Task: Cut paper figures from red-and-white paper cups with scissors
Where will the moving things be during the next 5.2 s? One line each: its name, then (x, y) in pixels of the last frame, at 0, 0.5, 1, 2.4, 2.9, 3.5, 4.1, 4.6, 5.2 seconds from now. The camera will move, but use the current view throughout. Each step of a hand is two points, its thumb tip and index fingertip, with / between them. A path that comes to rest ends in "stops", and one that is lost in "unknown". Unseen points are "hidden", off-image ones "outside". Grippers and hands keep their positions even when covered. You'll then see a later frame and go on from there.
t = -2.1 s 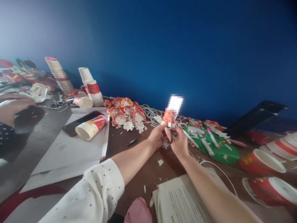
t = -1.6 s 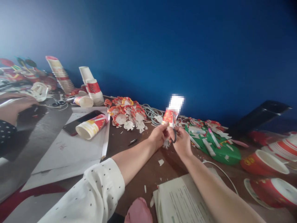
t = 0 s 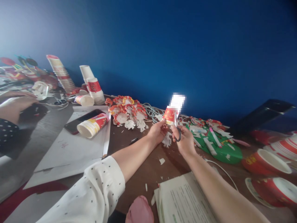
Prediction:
black-handled scissors: (177, 127) (175, 128) (171, 130) (168, 132) (168, 132) (169, 132) (168, 132) (169, 132) (172, 130)
left hand: (165, 119)/(165, 122) (165, 118)/(165, 123) (164, 117)/(163, 119) (164, 118)/(164, 120) (164, 118)/(164, 121) (164, 118)/(164, 120) (165, 119)/(165, 121) (165, 118)/(165, 124) (167, 121)/(168, 129)
right hand: (172, 125)/(173, 130) (169, 126)/(171, 128) (164, 131)/(168, 132) (164, 134)/(166, 134) (163, 135)/(165, 134) (163, 135)/(166, 135) (163, 133)/(166, 134) (164, 131)/(167, 133) (165, 130)/(169, 130)

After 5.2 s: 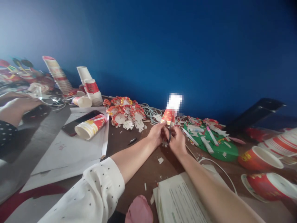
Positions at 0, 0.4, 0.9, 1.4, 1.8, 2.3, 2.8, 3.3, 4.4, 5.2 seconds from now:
left hand: (165, 121)/(166, 129) (165, 121)/(166, 129) (165, 122)/(166, 129) (166, 122)/(168, 128) (166, 120)/(167, 128) (162, 120)/(163, 123) (163, 118)/(163, 122) (161, 119)/(162, 122) stops
right hand: (163, 130)/(167, 130) (164, 129)/(167, 130) (164, 129)/(168, 129) (165, 127)/(168, 129) (166, 126)/(169, 128) (166, 126)/(169, 129) (167, 125)/(168, 129) (166, 126)/(169, 129) (160, 135)/(164, 133) (162, 134)/(164, 134)

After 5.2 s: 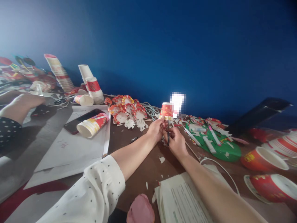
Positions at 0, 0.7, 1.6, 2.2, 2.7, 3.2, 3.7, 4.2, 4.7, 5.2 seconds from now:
red-and-white paper cup: (167, 111) (166, 111) (170, 114) (171, 115) (170, 117) (171, 116) (171, 116) (165, 111) stops
black-handled scissors: (168, 130) (168, 131) (170, 129) (172, 127) (171, 128) (171, 127) (174, 126) (168, 130) stops
left hand: (164, 117)/(164, 119) (164, 118)/(164, 120) (166, 120)/(167, 125) (168, 120)/(168, 126) (165, 120)/(168, 126) (165, 120)/(169, 126) (166, 120)/(166, 123) (163, 116)/(163, 118) (165, 116)/(165, 120) (164, 117)/(166, 120)
right hand: (164, 133)/(166, 133) (164, 133)/(166, 133) (165, 129)/(168, 130) (167, 127)/(170, 128) (165, 128)/(168, 128) (165, 128)/(169, 129) (168, 127)/(171, 126) (161, 133)/(165, 131) stops

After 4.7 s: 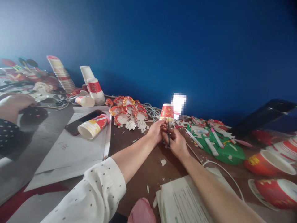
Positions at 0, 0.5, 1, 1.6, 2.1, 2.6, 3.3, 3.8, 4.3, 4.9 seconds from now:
red-and-white paper cup: (167, 112) (168, 113) (168, 113) (168, 113) (168, 114) (170, 115) (172, 117) stops
black-handled scissors: (168, 132) (169, 132) (169, 133) (169, 132) (170, 132) (172, 131) (174, 129) stops
left hand: (166, 118)/(166, 121) (166, 119)/(167, 122) (166, 119)/(167, 122) (167, 119)/(166, 121) (167, 120)/(166, 124) (167, 121)/(167, 126) (170, 122)/(171, 128) (171, 123)/(172, 130) (170, 123)/(170, 128) (172, 123)/(172, 127)
right hand: (163, 135)/(166, 134) (164, 135)/(165, 133) (164, 134)/(165, 133) (164, 134)/(166, 133) (165, 133)/(167, 133) (166, 133)/(169, 133) (167, 131)/(171, 130) (167, 130)/(171, 129) unknown

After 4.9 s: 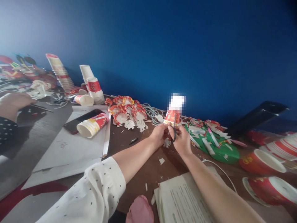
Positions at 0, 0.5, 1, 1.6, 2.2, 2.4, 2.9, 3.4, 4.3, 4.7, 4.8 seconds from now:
red-and-white paper cup: (172, 117) (173, 117) (171, 118) (170, 118) (170, 117) (169, 115) (166, 112) (167, 112) (167, 112) (169, 115) (169, 115)
black-handled scissors: (174, 128) (175, 127) (174, 128) (175, 128) (175, 127) (173, 129) (168, 131) stops
left hand: (170, 123)/(170, 127) (169, 121)/(168, 127) (165, 120)/(165, 125) (165, 120)/(166, 124) (167, 121)/(167, 124) (166, 120)/(166, 123) (164, 117)/(163, 121) (165, 119)/(164, 124) (165, 118)/(165, 123) (167, 120)/(166, 126) (167, 120)/(166, 126)
right hand: (167, 127)/(171, 129) (168, 127)/(172, 129) (167, 128)/(170, 129) (169, 125)/(170, 130) (169, 126)/(171, 129) (166, 129)/(169, 129) (161, 134)/(164, 131) (162, 134)/(165, 132) (163, 133)/(166, 134) (164, 132)/(166, 130) (164, 132)/(166, 131)

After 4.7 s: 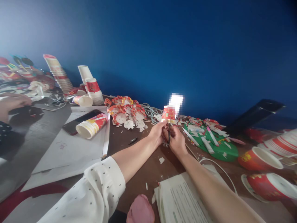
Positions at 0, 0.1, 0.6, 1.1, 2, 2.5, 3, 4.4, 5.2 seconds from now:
black-handled scissors: (169, 131) (169, 131) (171, 129) (172, 128) (175, 127) (174, 127) (170, 131) (168, 132) (168, 132)
left hand: (166, 119)/(166, 125) (166, 119)/(166, 125) (168, 120)/(168, 127) (168, 122)/(169, 130) (170, 122)/(169, 127) (164, 120)/(164, 123) (163, 117)/(162, 119) (163, 117)/(163, 120) (163, 115)/(163, 121)
right hand: (164, 132)/(165, 130) (164, 132)/(165, 130) (165, 130)/(168, 128) (165, 129)/(168, 128) (168, 126)/(170, 128) (166, 128)/(170, 128) (162, 133)/(167, 131) stops

